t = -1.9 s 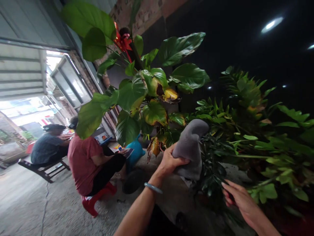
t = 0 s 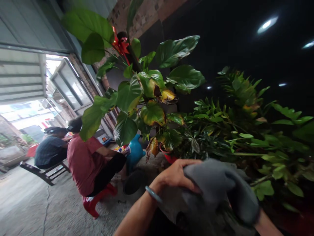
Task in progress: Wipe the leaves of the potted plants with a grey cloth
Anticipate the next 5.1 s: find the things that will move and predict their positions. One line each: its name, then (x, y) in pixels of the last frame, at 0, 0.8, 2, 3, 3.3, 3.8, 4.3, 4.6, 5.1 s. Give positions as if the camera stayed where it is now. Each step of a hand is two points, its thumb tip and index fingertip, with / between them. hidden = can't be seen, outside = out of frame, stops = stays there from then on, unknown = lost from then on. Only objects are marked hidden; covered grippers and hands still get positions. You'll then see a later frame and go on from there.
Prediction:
grey cloth: (221, 186) (212, 148) (213, 191) (183, 160) (180, 166) (199, 190) (215, 194) (209, 156) (216, 182)
left hand: (202, 192)/(204, 165) (211, 166)/(205, 144) (203, 205)/(205, 179) (183, 171)/(177, 156) (177, 176)/(174, 158) (188, 204)/(189, 178) (204, 205)/(205, 178) (201, 170)/(195, 144) (205, 196)/(207, 170)

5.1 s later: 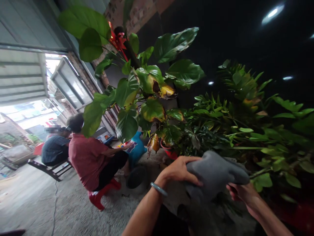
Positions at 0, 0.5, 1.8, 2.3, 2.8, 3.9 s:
grey cloth: (214, 174) (215, 192) (208, 158) (218, 173) (213, 189) (198, 195)
left hand: (203, 187)/(206, 163) (200, 200)/(207, 176) (200, 172)/(197, 147) (207, 191)/(203, 161) (202, 205)/(203, 175) (192, 210)/(191, 187)
right hand: (225, 180)/(229, 183) (228, 184)/(234, 187) (222, 183)/(221, 184) (223, 185)/(228, 189) unknown

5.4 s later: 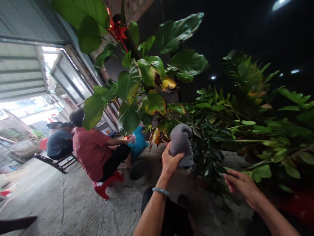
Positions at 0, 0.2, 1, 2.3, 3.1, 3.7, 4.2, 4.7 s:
grey cloth: (181, 144) (198, 173) (209, 182) (225, 155) (221, 165) (218, 170) (214, 164) (200, 157)
left hand: (184, 155)/(176, 143) (200, 187)/(194, 169) (204, 199)/(193, 172) (219, 171)/(211, 144) (214, 183)/(212, 157) (209, 186)/(207, 160) (208, 183)/(203, 157) (197, 175)/(191, 152)

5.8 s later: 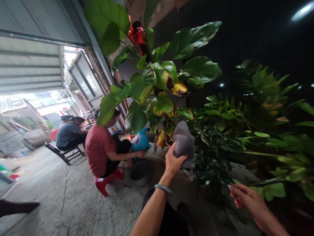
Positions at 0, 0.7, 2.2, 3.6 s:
grey cloth: (184, 144) (199, 167) (202, 174) (256, 157)
left hand: (186, 157)/(178, 143) (199, 181)/(191, 161) (200, 186)/(195, 165) (203, 189)/(205, 179)
right hand: (227, 186)/(231, 192) (228, 187)/(232, 191) (235, 189)/(236, 191) (242, 163)/(248, 161)

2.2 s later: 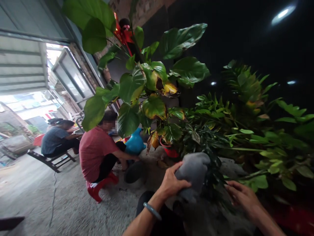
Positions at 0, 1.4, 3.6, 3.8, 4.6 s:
grey cloth: (193, 174) (240, 155) (207, 167) (189, 198) (202, 165)
small potted plant with narrow dark leaves: (209, 157) (209, 157) (187, 153) (192, 146) (188, 156)
left hand: (191, 186)/(187, 165) (194, 188)/(196, 179) (189, 181)/(191, 180) (189, 175)/(191, 177) (188, 181)/(193, 177)
right hand: (224, 185)/(224, 188) (228, 162)/(234, 159) (211, 181)/(214, 179) (193, 192)/(195, 191) (199, 172)/(201, 175)

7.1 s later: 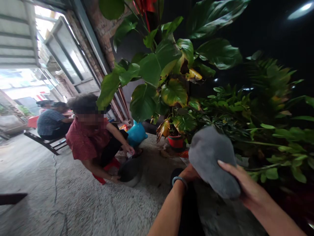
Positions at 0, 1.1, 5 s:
grey cloth: (213, 161) (213, 156) (255, 147)
small potted plant with narrow dark leaves: hidden (217, 127) (209, 142)
right hand: (214, 163)/(214, 162) (213, 154)/(211, 150) (253, 162)/(254, 156)

